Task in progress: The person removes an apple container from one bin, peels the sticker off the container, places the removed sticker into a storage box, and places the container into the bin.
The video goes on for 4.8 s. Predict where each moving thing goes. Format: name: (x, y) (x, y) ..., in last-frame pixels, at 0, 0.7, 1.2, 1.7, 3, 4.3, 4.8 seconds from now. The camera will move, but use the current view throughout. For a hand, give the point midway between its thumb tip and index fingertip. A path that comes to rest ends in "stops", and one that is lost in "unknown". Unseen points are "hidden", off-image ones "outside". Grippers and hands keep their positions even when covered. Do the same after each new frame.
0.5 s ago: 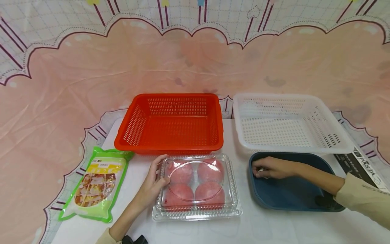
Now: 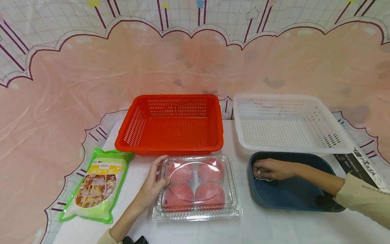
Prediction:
right hand: (252, 177) (251, 176) (252, 176) (252, 176) (258, 175) (251, 170) (238, 163)

